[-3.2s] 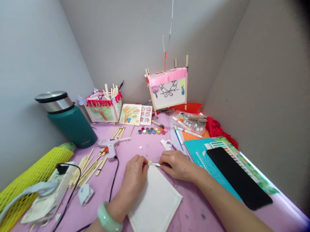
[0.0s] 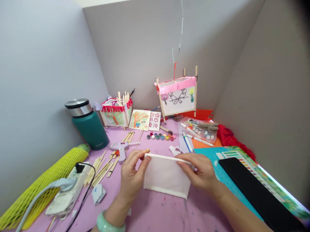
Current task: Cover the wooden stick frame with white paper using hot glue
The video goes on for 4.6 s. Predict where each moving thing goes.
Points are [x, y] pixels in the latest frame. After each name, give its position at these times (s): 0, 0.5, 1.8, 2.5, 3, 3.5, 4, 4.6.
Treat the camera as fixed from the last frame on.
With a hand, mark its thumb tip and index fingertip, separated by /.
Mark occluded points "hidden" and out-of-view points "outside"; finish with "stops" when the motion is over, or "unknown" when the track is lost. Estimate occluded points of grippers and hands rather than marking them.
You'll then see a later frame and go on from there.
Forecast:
white paper-covered stick frame: [168, 176] [166, 173] [170, 171] [168, 170] [164, 178] stops
left hand: [148, 157]/[149, 155] [135, 150]/[138, 156] [123, 145]/[123, 150] [146, 155]/[145, 158] [154, 156]/[153, 168] [166, 164]/[167, 178] [133, 149]/[134, 157] [136, 149]/[137, 163]
right hand: [180, 162]/[176, 161] [177, 163]/[176, 151] [178, 152]/[179, 142] [177, 152]/[177, 145] [173, 158]/[170, 158] [167, 166]/[164, 170] [221, 135]/[215, 140] [175, 150]/[175, 151]

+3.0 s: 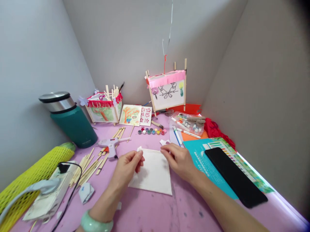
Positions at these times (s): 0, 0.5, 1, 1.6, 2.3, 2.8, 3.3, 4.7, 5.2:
white paper-covered stick frame: [153, 171] [150, 171] [150, 171] [150, 171] [152, 170] [148, 164] [142, 150] [147, 135] [151, 140]
left hand: [143, 151]/[143, 162] [155, 158]/[157, 171] [121, 145]/[123, 153] [125, 145]/[126, 158] [132, 162]/[136, 154] [133, 154]/[131, 142] [128, 146]/[122, 140] [140, 153]/[142, 150] [141, 157]/[144, 155]
right hand: [163, 151]/[160, 151] [156, 159]/[153, 163] [206, 127]/[201, 132] [165, 144]/[165, 144] [169, 153]/[167, 155] [166, 145]/[164, 149] [161, 161]/[167, 166] [168, 145]/[168, 153] [168, 144]/[167, 151]

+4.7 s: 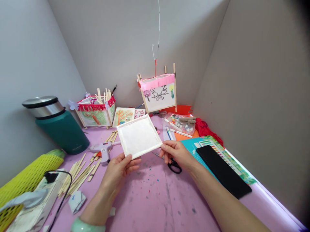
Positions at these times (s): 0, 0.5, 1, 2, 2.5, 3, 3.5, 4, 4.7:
white paper-covered stick frame: [139, 137] [144, 142] [141, 138] [141, 151] [144, 158] [143, 169] [143, 176] [149, 175] [147, 179]
left hand: [134, 155]/[136, 152] [135, 160]/[138, 157] [140, 159]/[140, 157] [126, 154]/[127, 156] [123, 153]/[126, 149] [129, 158]/[127, 149] [133, 156]/[128, 153] [118, 147]/[116, 148] [140, 160]/[145, 150]
right hand: [160, 145]/[161, 154] [161, 144]/[160, 151] [162, 141]/[163, 150] [155, 155]/[157, 158] [161, 151]/[154, 151] [170, 151]/[169, 154] [154, 154]/[154, 158] [157, 153]/[157, 153] [154, 149]/[151, 153]

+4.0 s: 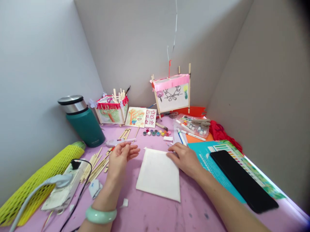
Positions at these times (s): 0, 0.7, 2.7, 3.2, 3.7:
left hand: [132, 144]/[130, 144] [153, 158]/[157, 148] [84, 223]/[91, 210] unknown
right hand: [168, 153]/[168, 153] [166, 148]/[163, 152] [162, 156]/[164, 168] [171, 146]/[169, 157] [176, 154]/[175, 156]

